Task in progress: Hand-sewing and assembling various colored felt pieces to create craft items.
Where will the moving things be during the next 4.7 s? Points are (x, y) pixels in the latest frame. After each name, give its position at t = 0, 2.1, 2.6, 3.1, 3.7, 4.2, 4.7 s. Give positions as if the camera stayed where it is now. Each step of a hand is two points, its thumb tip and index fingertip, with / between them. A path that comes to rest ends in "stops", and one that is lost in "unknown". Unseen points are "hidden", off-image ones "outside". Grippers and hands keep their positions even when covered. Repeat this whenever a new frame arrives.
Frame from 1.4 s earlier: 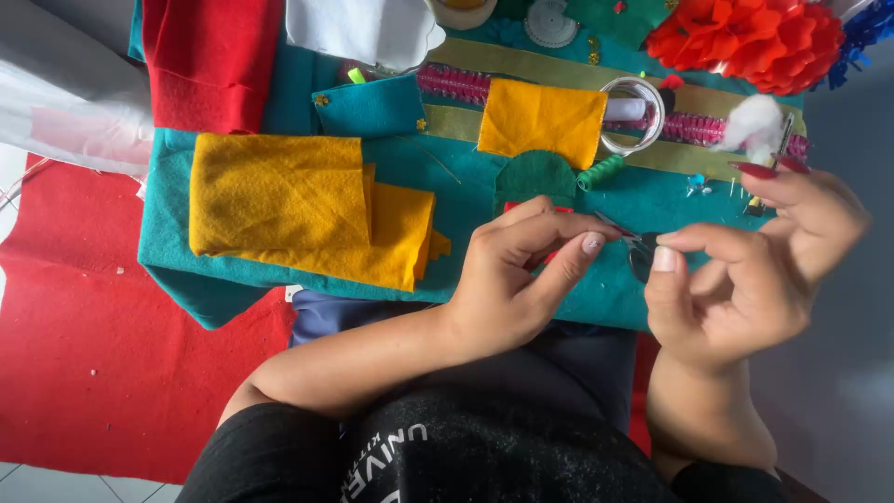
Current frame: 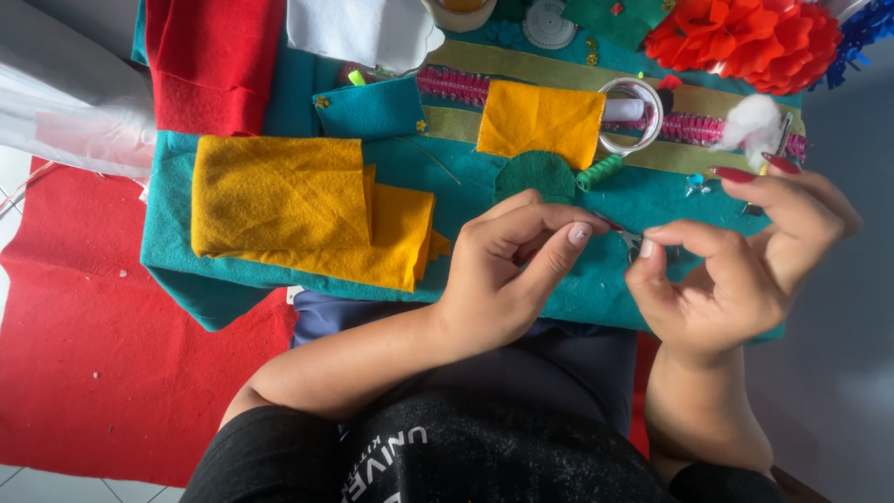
green sewing thread: (624, 233) (673, 202) (607, 240) (678, 285) (617, 243) (598, 245) (545, 257)
sewing needle: (606, 229) (549, 194) (544, 242) (549, 331) hidden hidden hidden
left hand: (581, 230)/(602, 225) (534, 187)/(558, 180) (523, 241)/(526, 261) (532, 340)/(521, 347) (579, 242)/(595, 217) (598, 210)/(615, 224) (593, 195)/(610, 204)

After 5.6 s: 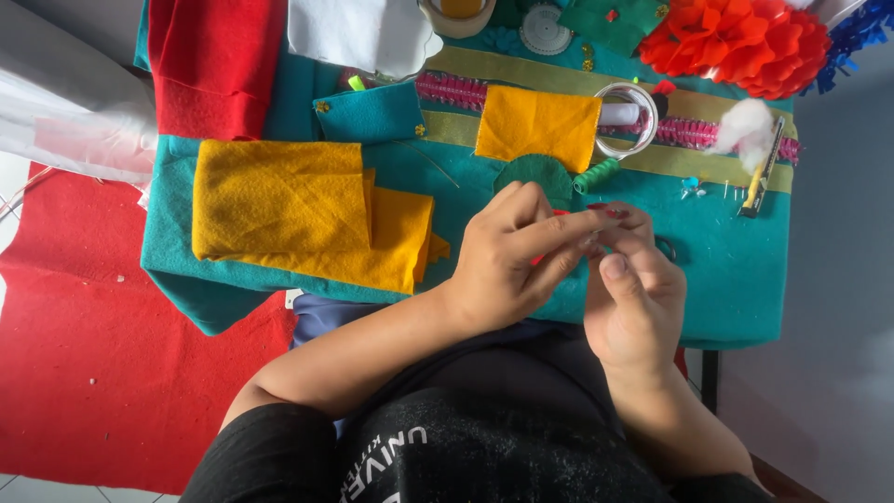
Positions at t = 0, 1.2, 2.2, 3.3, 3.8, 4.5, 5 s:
green sewing thread: (598, 245) (570, 251) (583, 247) (580, 225) (576, 231) (585, 228) (584, 228)
left hand: (587, 235)/(605, 215) (543, 257)/(581, 161) (549, 259)/(551, 200) (564, 234)/(582, 239) (569, 237)/(582, 244) (569, 239)/(585, 244) (563, 234)/(581, 237)
right hand: (605, 255)/(584, 238) (608, 231)/(606, 208) (608, 230)/(602, 222) (599, 221)/(592, 204) (588, 225)/(586, 226) (604, 214)/(602, 219) (599, 214)/(590, 208)

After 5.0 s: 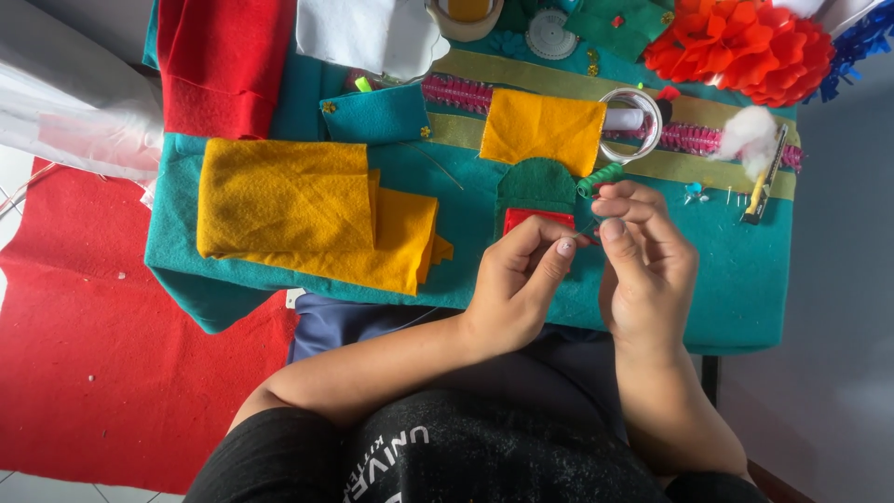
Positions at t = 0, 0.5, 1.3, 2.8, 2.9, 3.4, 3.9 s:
green sewing thread: (588, 233) (577, 242) (602, 244) (596, 239) (599, 234) (612, 233) (618, 237)
left hand: (567, 240)/(585, 243) (575, 243)/(587, 248) (588, 257)/(597, 249) (570, 242)/(569, 238) (580, 238)/(593, 264) (606, 220)/(618, 224) (613, 217)/(619, 218)
right hand: (603, 220)/(594, 214) (581, 238)/(576, 218) (613, 246)/(597, 235) (620, 224)/(617, 221) (618, 224)/(619, 221) (616, 240)/(621, 240) (616, 254)/(625, 206)

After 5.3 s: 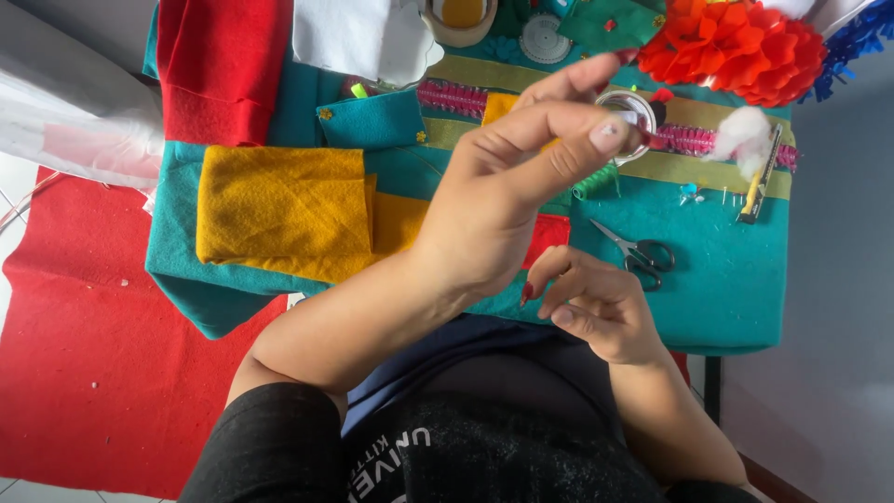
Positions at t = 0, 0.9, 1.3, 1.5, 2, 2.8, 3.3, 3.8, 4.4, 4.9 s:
green sewing thread: (587, 231) (455, 147) (451, 151) (457, 156) (510, 220) (618, 237) (619, 236) (620, 263) (630, 270) (635, 268)
left hand: (607, 140)/(629, 131) (338, 3)/outside (309, 10)/outside (336, 14)/outside (522, 135)/(533, 145) (611, 224)/(620, 226) (611, 224)/(618, 222) (609, 266)/(610, 269) (615, 257)/(609, 278) (617, 260)/(615, 287)
right hand: (555, 313)/(545, 318) (557, 281)/(553, 263) (572, 256)/(587, 234) (565, 256)/(562, 251) (486, 341)/(481, 339) (610, 252)/(606, 252) (634, 246)/(632, 239) (628, 259)/(630, 261) (639, 271)/(660, 265) (651, 271)/(646, 265)

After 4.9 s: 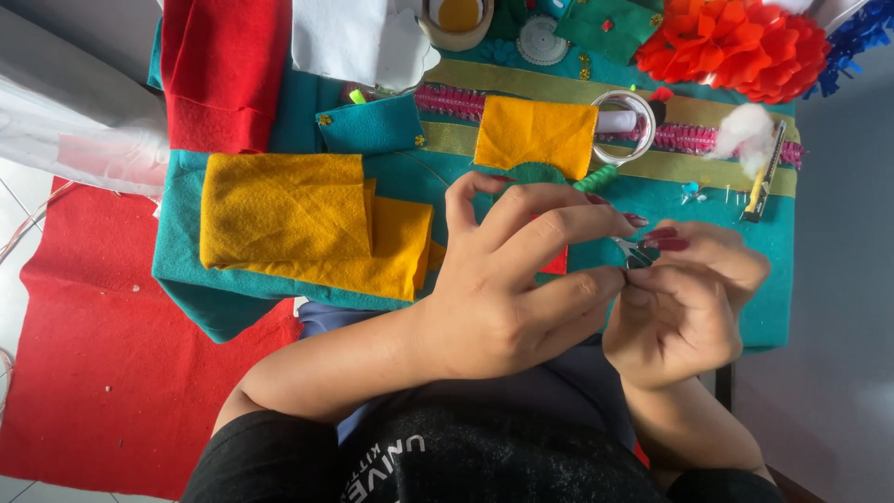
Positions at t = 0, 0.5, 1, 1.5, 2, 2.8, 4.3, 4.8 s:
left hand: (603, 264)/(603, 291) (615, 254)/(601, 262) (618, 282)/(609, 238) (617, 263)/(611, 265) (610, 263)/(606, 268) (610, 259)/(598, 271) (608, 270)/(597, 261) (584, 275)/(589, 251)
right hand: (641, 274)/(639, 267) (642, 265)/(629, 269) (640, 268)/(633, 271) (648, 264)/(633, 263) (642, 285)/(633, 276) (644, 292)/(639, 302) (638, 277)/(627, 262) (638, 268)/(642, 255)

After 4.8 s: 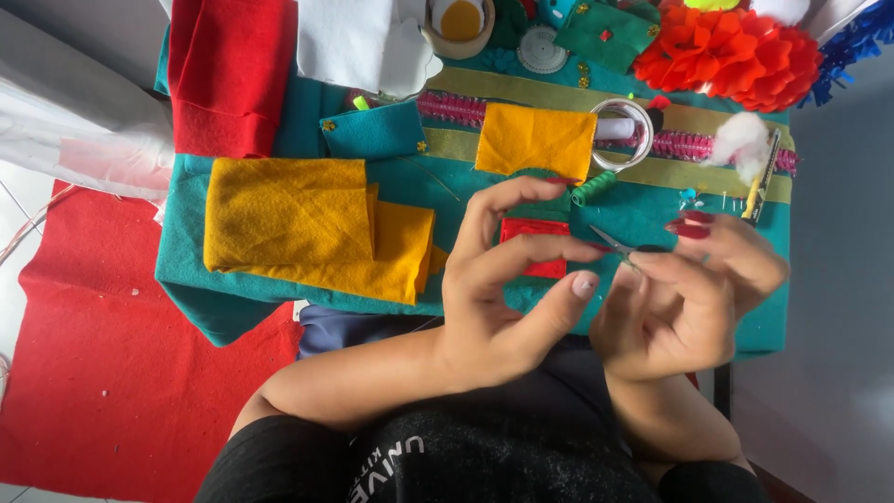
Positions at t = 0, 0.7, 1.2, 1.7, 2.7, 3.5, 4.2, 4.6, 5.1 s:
green sewing thread: (627, 260) (607, 252) (608, 258) (598, 246) (634, 319) (625, 320) (603, 255) (602, 266) (583, 271)
left hand: (585, 275)/(590, 252) (593, 254)/(602, 249) (585, 264)/(605, 250) (564, 268)/(614, 237) (614, 316)/(640, 304) (617, 315)/(627, 316) (589, 237)/(597, 252) (585, 227)/(591, 246) (584, 236)/(589, 247)
right hand: (638, 269)/(642, 256) (612, 259)/(615, 258) (618, 255)/(624, 254) (619, 239)/(608, 239) (620, 316)/(653, 328) (608, 329)/(714, 308) (603, 285)/(580, 290) (605, 305)/(593, 315) (573, 314)/(572, 329)

